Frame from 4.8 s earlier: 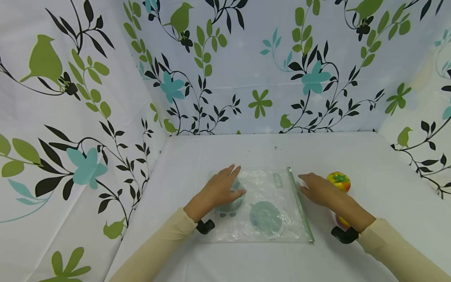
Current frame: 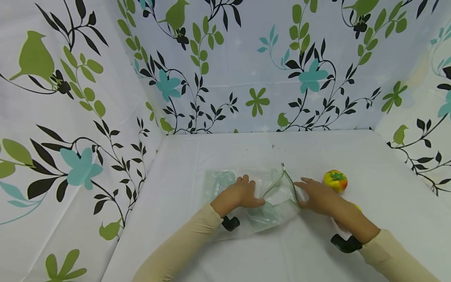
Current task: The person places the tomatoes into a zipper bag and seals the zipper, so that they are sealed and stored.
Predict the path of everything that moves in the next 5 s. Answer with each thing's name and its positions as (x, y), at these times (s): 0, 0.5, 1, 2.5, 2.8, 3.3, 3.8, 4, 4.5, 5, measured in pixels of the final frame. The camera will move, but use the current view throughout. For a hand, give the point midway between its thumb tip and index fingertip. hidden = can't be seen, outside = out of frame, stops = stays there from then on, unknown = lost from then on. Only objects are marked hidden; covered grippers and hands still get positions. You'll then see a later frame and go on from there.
yellow-red tomato: (335, 182) (335, 182) (335, 182) (335, 182) (332, 180) (318, 177) (300, 184) (296, 186) (293, 186) (289, 187)
right hand: (291, 195) (312, 174) (334, 179) (335, 183) (332, 182) (318, 181) (301, 185) (297, 187) (293, 187) (290, 187)

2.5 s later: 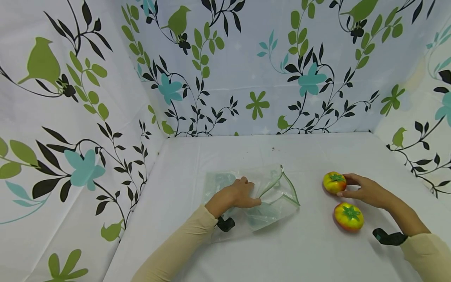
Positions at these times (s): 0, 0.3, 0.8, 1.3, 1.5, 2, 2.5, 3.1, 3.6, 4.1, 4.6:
yellow-red tomato: (334, 183) (332, 181) (317, 179) (299, 185) (295, 187) (292, 187) (289, 188) (283, 195) (277, 193) (273, 191) (270, 190)
right hand: (335, 185) (332, 184) (317, 182) (300, 186) (296, 188) (293, 188) (290, 189) (284, 195) (283, 196) (282, 198) (278, 200)

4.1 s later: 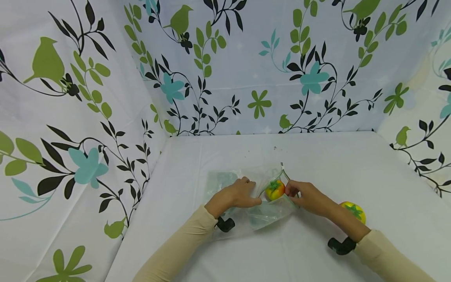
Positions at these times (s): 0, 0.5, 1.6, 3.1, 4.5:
yellow-red tomato: (275, 190) (271, 189) (268, 185) (269, 177) (269, 178)
right hand: (284, 197) (280, 199) (273, 199) (271, 193) (349, 205)

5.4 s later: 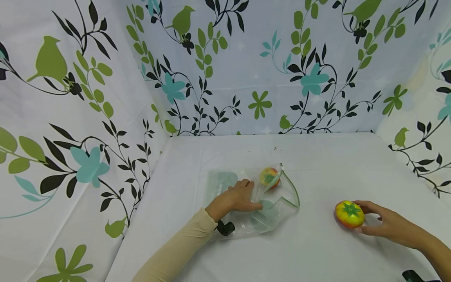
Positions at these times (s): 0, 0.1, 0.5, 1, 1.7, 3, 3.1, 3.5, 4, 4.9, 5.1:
yellow-red tomato: (350, 215) (349, 214) (345, 207) (321, 190) (295, 185) (276, 197) (275, 197) (276, 197) (282, 198) stops
left hand: (255, 193) (255, 193) (255, 193) (254, 192) (253, 191) (253, 191) (253, 191) (254, 190) (256, 182) (275, 165) (273, 165)
right hand: (349, 213) (349, 214) (343, 208) (319, 192) (294, 187) (278, 197) (278, 197) (281, 196) (294, 195) (288, 225) (288, 224)

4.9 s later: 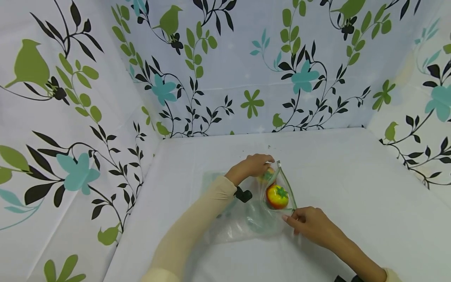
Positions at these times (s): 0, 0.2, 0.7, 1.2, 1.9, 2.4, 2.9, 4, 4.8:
clear zipper bag with green seal: (249, 205) (247, 208) (249, 216) (255, 221) (261, 219) (262, 218) (260, 219) stops
yellow-red tomato: (266, 175) (265, 177) (261, 180) (254, 181) (249, 185) (247, 184) (246, 188) (244, 190) (243, 191)
yellow-red tomato: (278, 197) (277, 197) (277, 197) (276, 192) (274, 187) (271, 182) (271, 192) (267, 194) (265, 199)
left hand: (269, 163) (267, 163) (262, 166) (248, 165) (234, 169) (229, 170) (230, 171) (223, 176) (222, 173)
right hand: (282, 223) (283, 223) (288, 217) (298, 202) (305, 191) (305, 188) (299, 186) (298, 183) (270, 171)

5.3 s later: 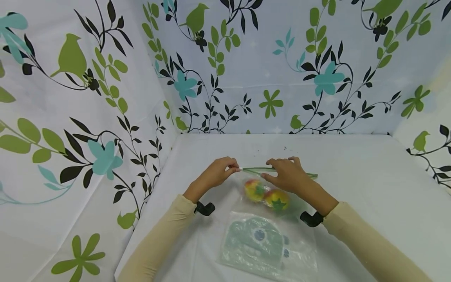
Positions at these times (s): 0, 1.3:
right hand: (260, 171) (240, 171)

